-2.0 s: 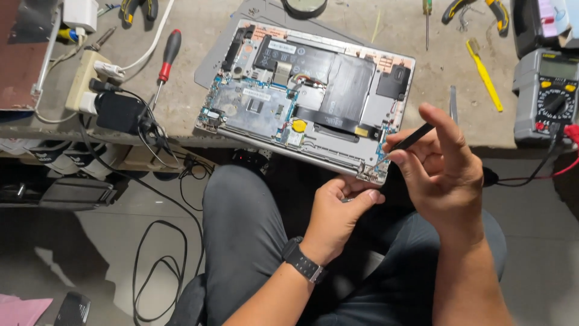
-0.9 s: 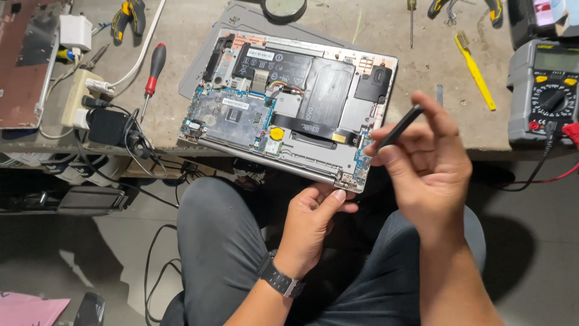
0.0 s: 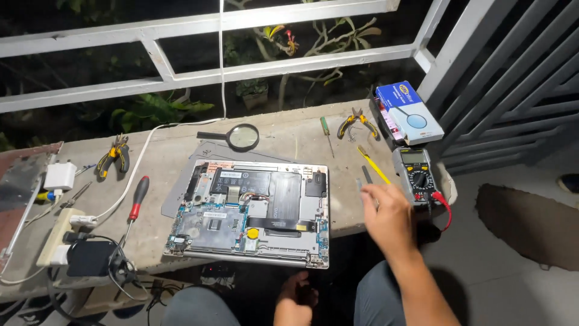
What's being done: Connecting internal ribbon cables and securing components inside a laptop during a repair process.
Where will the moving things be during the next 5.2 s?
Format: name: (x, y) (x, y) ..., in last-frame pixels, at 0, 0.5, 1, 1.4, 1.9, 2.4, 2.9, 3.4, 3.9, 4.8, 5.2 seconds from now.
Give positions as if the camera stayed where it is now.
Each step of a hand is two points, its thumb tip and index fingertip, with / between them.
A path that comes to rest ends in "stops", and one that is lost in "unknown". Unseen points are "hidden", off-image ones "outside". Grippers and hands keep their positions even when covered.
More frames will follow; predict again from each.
open silver laptop: (252, 212) (252, 212) (252, 212) (252, 212) (252, 212) (252, 212) (252, 212) (252, 212) (258, 220) (268, 220) (268, 220)
black charger cable: (264, 320) (317, 288) (250, 316) (251, 314) (249, 310) (232, 306) (203, 300) (182, 244) (181, 246) (177, 258) outside
left hand: (300, 276)/(304, 273) (324, 296)/(323, 282) outside/(218, 316) outside/(229, 313) (226, 318)/(225, 306) (197, 308)/(203, 295) (153, 282)/(157, 263) (160, 256)/(164, 246) (161, 256)/(164, 248) (158, 273)/(155, 260) outside
right hand: (364, 195)/(363, 189) (314, 283)/(309, 279) outside outside/(235, 322) outside outside (270, 314)/(263, 303) (345, 235)/(346, 224) (329, 232)/(338, 217) (345, 225)/(347, 211) (344, 224)/(345, 211)

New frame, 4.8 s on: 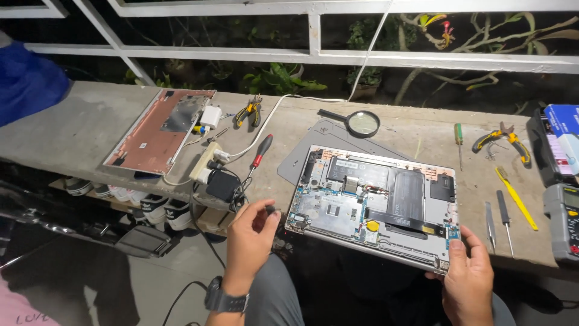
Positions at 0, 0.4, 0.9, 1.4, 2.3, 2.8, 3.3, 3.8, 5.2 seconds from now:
open silver laptop: (375, 206) (375, 208) (373, 212) (371, 212) (373, 211) (364, 194) (367, 199) (369, 194) (355, 191)
black precision screwdriver: (505, 217) (505, 217) (505, 217) (505, 217) (505, 217) (505, 217) (505, 217) (505, 217) (342, 141)
black charger cable: (271, 211) (257, 318) (240, 296) (197, 283) stops
left hand: (275, 214)/(274, 203) (221, 317)/(222, 317) (201, 301)/(195, 306) (208, 306)/(195, 297) (285, 180)/(290, 171) (284, 182)/(294, 176) (283, 190)/(296, 184) (293, 193)/(302, 185) (289, 171)/(292, 166)
right hand: (456, 241)/(460, 228) (455, 239)/(459, 227) (455, 242)/(456, 228) (459, 248)/(457, 235) (480, 266)/(474, 253) (417, 263)/(417, 252) (396, 266)/(396, 249) (400, 251)/(395, 242) (319, 155)/(327, 143)

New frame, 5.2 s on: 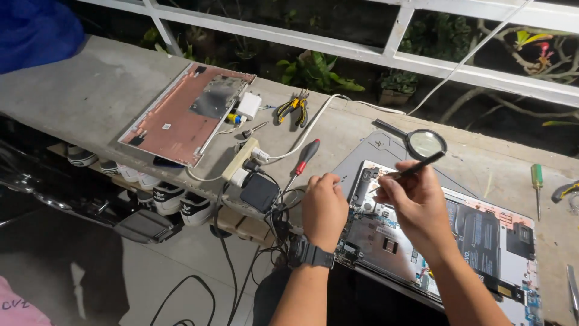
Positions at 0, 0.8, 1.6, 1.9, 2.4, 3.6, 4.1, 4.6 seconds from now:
black precision screwdriver: (413, 168) (435, 183) (458, 192) (458, 194) (459, 199) (402, 221) (398, 215) (394, 211)
left hand: (335, 188)/(338, 182) (348, 174)/(348, 181) (393, 195)/(401, 203) (395, 199)/(400, 207) (404, 209)/(405, 214) (388, 188)/(387, 193) (414, 229)/(415, 211) (388, 215)/(420, 193)
right hand: (384, 181)/(394, 167) (405, 187)/(407, 180) (421, 198)/(431, 190) (422, 202)/(431, 192) (426, 207)/(434, 200) (390, 232)/(390, 225) (388, 233)/(392, 215) (414, 214)/(395, 205)

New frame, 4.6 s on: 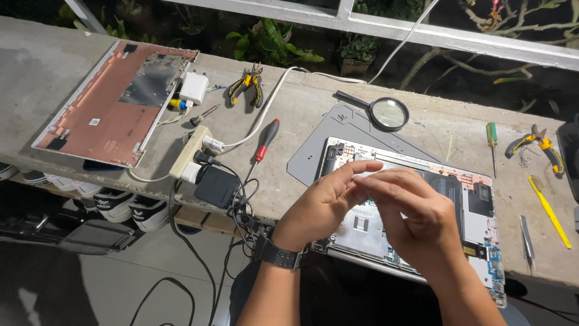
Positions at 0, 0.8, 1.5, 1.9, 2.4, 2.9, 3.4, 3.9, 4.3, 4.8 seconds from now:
black precision screwdriver: (358, 188) (359, 194) (354, 192) (354, 190) (433, 173) (429, 183) (424, 186) (421, 192) (380, 207) (369, 207)
left hand: (352, 194)/(383, 167) (291, 161)/(298, 151) (302, 159)/(307, 152) (305, 157)/(308, 157) (334, 161)/(336, 162) (358, 200)/(357, 190) (359, 202)/(359, 192) (360, 194)/(360, 187) (345, 167)/(346, 163) (355, 178)/(354, 168)
right hand: (379, 191)/(358, 184) (352, 194)/(353, 171) (348, 196)/(352, 167) (352, 200)/(359, 161) (408, 177)/(405, 170) (388, 194)/(401, 182) (383, 198)/(394, 189) (378, 202)/(393, 193) (358, 222)/(358, 217) (355, 220)/(355, 213)

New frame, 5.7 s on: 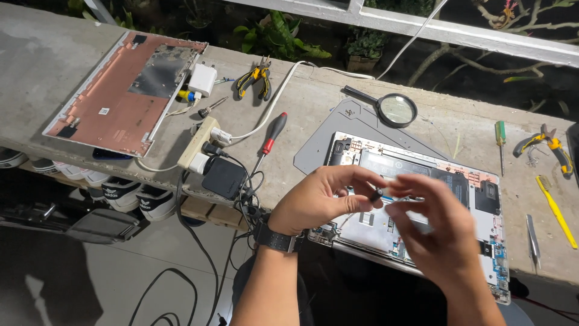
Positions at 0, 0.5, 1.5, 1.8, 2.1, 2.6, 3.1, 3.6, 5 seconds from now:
black precision screwdriver: (369, 199) (358, 199) (360, 198) (360, 198) (368, 206) (407, 185) (492, 194) (486, 202) (429, 261)
left hand: (376, 205)/(387, 186) (364, 214)/(383, 187) (306, 162)/(316, 153) (311, 153)/(315, 145) (311, 152)/(318, 150) (313, 147)/(315, 149) (382, 172)/(381, 183) (400, 190)/(405, 202) (388, 187)/(386, 192)
right hand: (390, 212)/(400, 180) (360, 205)/(359, 184) (361, 203)/(354, 172) (358, 206)/(369, 163) (368, 211)/(360, 208) (394, 198)/(392, 183) (441, 196)/(463, 186) (433, 201)/(455, 191) (400, 260)/(396, 253)

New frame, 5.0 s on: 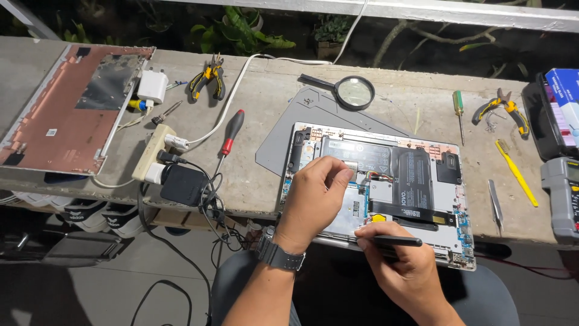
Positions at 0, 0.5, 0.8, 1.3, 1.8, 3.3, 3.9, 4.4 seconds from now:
black precision screwdriver: (393, 240) (404, 232) (442, 203) (437, 184) (446, 182) (354, 105) (380, 135) (347, 151)
left hand: (347, 172)/(346, 176) (352, 175)/(353, 180) (363, 177)/(369, 180) (361, 170)/(366, 180) (315, 159)/(320, 181) (300, 145)/(305, 153) (282, 140)/(289, 138) (285, 138)/(291, 137)
right hand: (365, 243)/(361, 236) (371, 237)/(369, 229) (394, 200)/(395, 193) (387, 181)/(393, 174) (396, 178)/(399, 174) (334, 122)/(331, 114) (345, 151)/(345, 141) (333, 165)/(327, 156)

